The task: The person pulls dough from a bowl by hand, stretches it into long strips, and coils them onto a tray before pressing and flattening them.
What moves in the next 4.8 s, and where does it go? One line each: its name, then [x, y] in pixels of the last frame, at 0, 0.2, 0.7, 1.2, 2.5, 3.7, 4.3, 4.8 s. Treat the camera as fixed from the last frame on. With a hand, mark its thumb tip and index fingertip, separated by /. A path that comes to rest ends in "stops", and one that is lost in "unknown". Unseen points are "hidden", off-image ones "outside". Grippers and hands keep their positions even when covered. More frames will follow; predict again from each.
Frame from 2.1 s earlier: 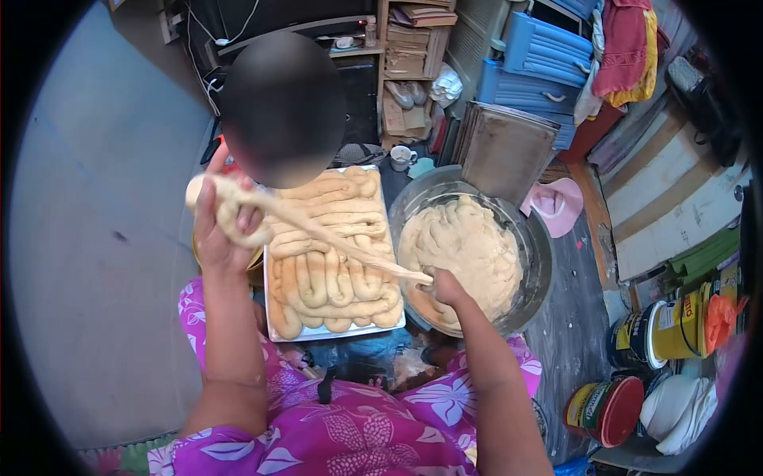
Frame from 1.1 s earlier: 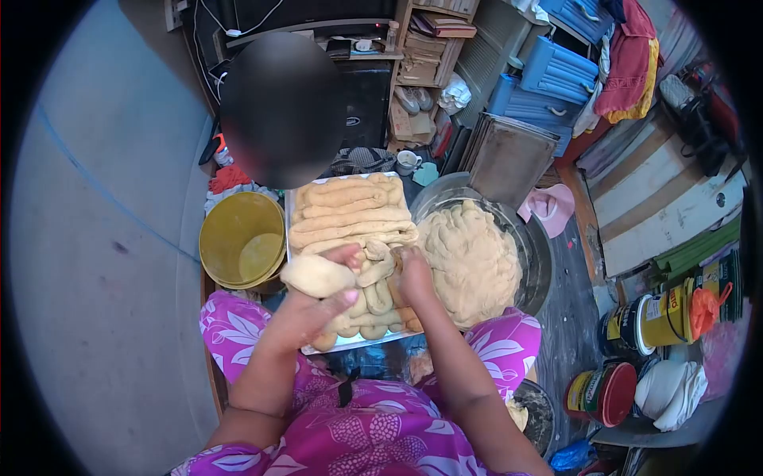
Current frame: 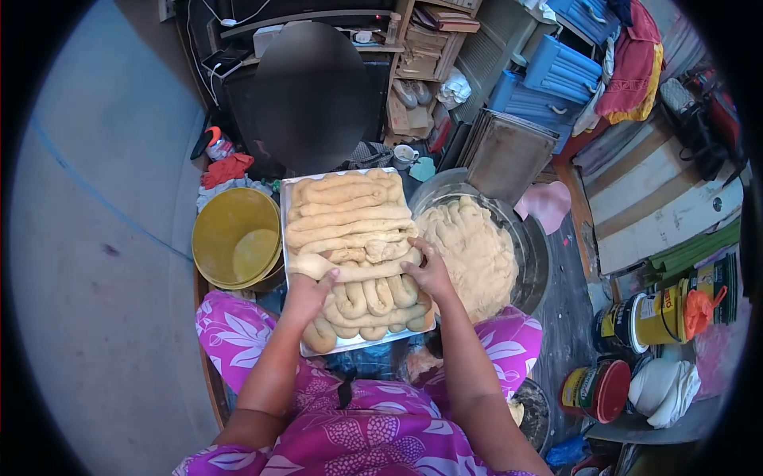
left hand: [338, 273]/[332, 258] [322, 278]/[312, 275] [324, 259]/[327, 237] [324, 305]/[317, 274] [345, 293]/[340, 260] [325, 211]/[320, 195] [380, 216]/[368, 189] [444, 292]/[441, 270]
right hand: [408, 263]/[411, 241] [398, 259]/[411, 237] [326, 286]/[334, 241] [398, 272]/[405, 261] [345, 284]/[359, 250] [340, 210]/[344, 187] [458, 233]/[468, 229] [440, 300]/[442, 294]

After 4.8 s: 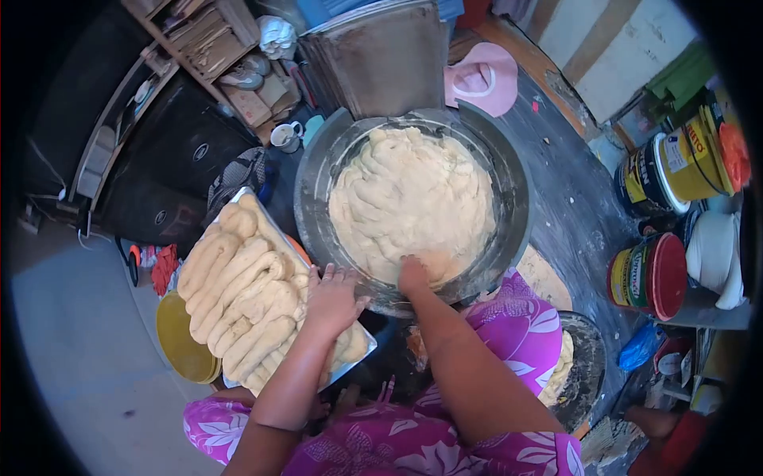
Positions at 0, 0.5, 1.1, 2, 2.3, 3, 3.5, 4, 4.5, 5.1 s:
long pale dough strip: hidden hidden hidden hidden [441, 230] [507, 188] [472, 184] [478, 190] [452, 192] [444, 191]
left hand: [365, 299]/[352, 271] [367, 294]/[350, 267] [372, 294]/[354, 268] [375, 301]/[362, 272] [445, 288]/[428, 246] [458, 264]/[450, 266] [401, 196]/[391, 185] [419, 202]/[398, 163] [406, 269]/[389, 249] [439, 283]/[432, 258]
right hand: [404, 271]/[404, 261] [451, 221]/[474, 214] [475, 203]/[488, 197] [406, 265]/[400, 254] [453, 247]/[437, 218] [558, 127]/[563, 108] [554, 128]/[562, 106] [516, 159]/[519, 128] [494, 167]/[498, 136] [462, 150]/[466, 118]

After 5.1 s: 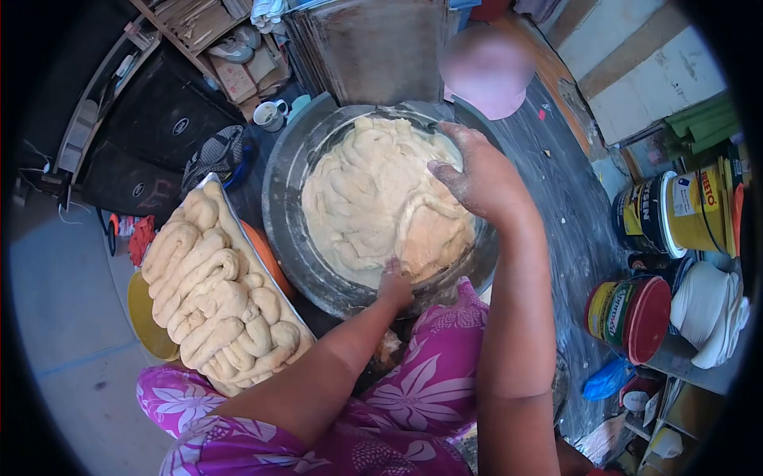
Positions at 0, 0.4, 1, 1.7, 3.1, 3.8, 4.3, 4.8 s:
long pale dough strip: [420, 200] [421, 200] [421, 202] [425, 206] [432, 214] [430, 227] [442, 228] [419, 230]
left hand: [406, 291]/[402, 263] [395, 277]/[382, 252] [379, 275]/[370, 268] [392, 275]/[391, 265] [398, 246]/[406, 237] [385, 248]/[377, 233] [412, 260]/[415, 248] [358, 246]/[351, 236]

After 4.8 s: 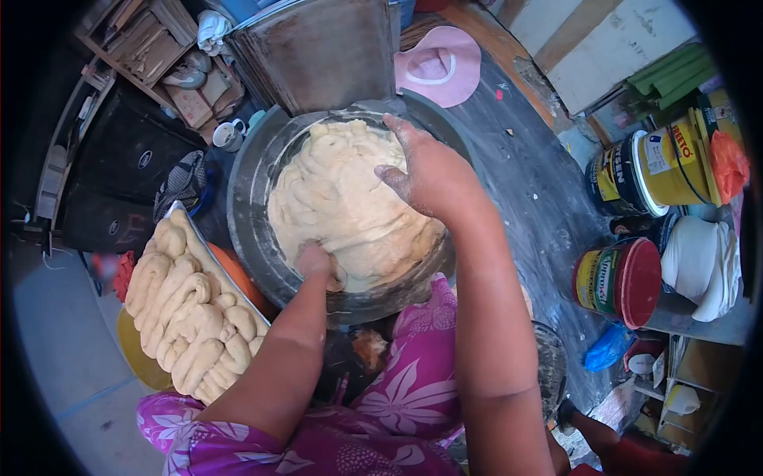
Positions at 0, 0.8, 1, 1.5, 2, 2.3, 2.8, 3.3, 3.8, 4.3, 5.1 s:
long pale dough strip: [379, 227] [385, 213] [383, 215] [368, 242] [319, 289] [231, 298] [220, 339] [90, 279] [126, 412] [149, 438] [141, 362]
left hand: [327, 252]/[319, 244] [354, 264]/[356, 258] [357, 271]/[356, 261] [386, 291]/[366, 232] [365, 315]/[363, 276] [153, 227]/[156, 204] [239, 380]/[245, 352] unknown
right hand: [385, 170]/[396, 119] [386, 179]/[396, 133] [388, 182]/[397, 135] [352, 170]/[359, 151] [289, 222]/[292, 241] [230, 310]/[241, 247] [218, 325]/[218, 315] [342, 289]/[350, 277] [251, 348]/[248, 322] [231, 365]/[214, 357] [207, 396]/[187, 379]

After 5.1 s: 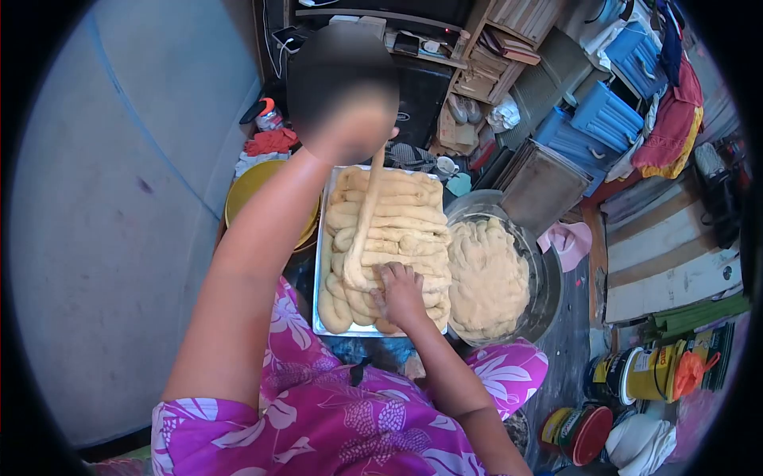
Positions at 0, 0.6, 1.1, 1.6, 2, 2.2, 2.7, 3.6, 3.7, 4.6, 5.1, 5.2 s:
left hand: [396, 134]/[380, 139] [415, 287]/[410, 279] [391, 291]/[392, 283] [390, 288]/[391, 279] [380, 286]/[378, 276] [379, 283]/[378, 271] [370, 253]/[363, 225] [411, 233]/[401, 204] [443, 246]/[435, 215] [467, 338]/[458, 324] [464, 335]/[453, 328] [464, 335]/[453, 330]
right hand: [376, 294]/[378, 269] [410, 200]/[411, 200] [354, 180]/[364, 166] [362, 170]/[363, 159] [372, 177]/[383, 166] [381, 185]/[392, 174] [356, 272]/[370, 240] [402, 277]/[415, 251] [450, 261]/[462, 244] [506, 295]/[517, 301] [504, 292]/[512, 296] [502, 290]/[511, 293]

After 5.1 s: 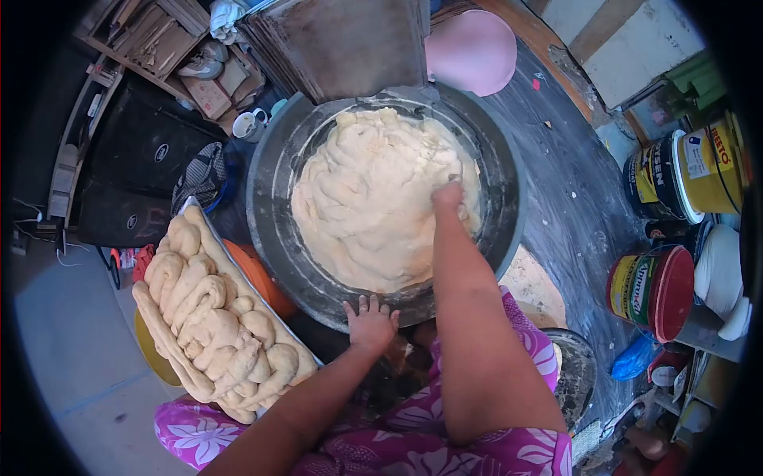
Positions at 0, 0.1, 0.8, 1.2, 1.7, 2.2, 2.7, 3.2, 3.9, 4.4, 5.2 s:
right hand: [433, 186]/[449, 180] [427, 186]/[443, 178] [461, 172]/[460, 170] [475, 176]/[475, 171] [425, 216]/[434, 197] [414, 224]/[417, 221] [454, 209]/[454, 200] [417, 237]/[418, 216] [461, 191]/[475, 175] [448, 157]/[468, 162] [443, 154]/[449, 154]

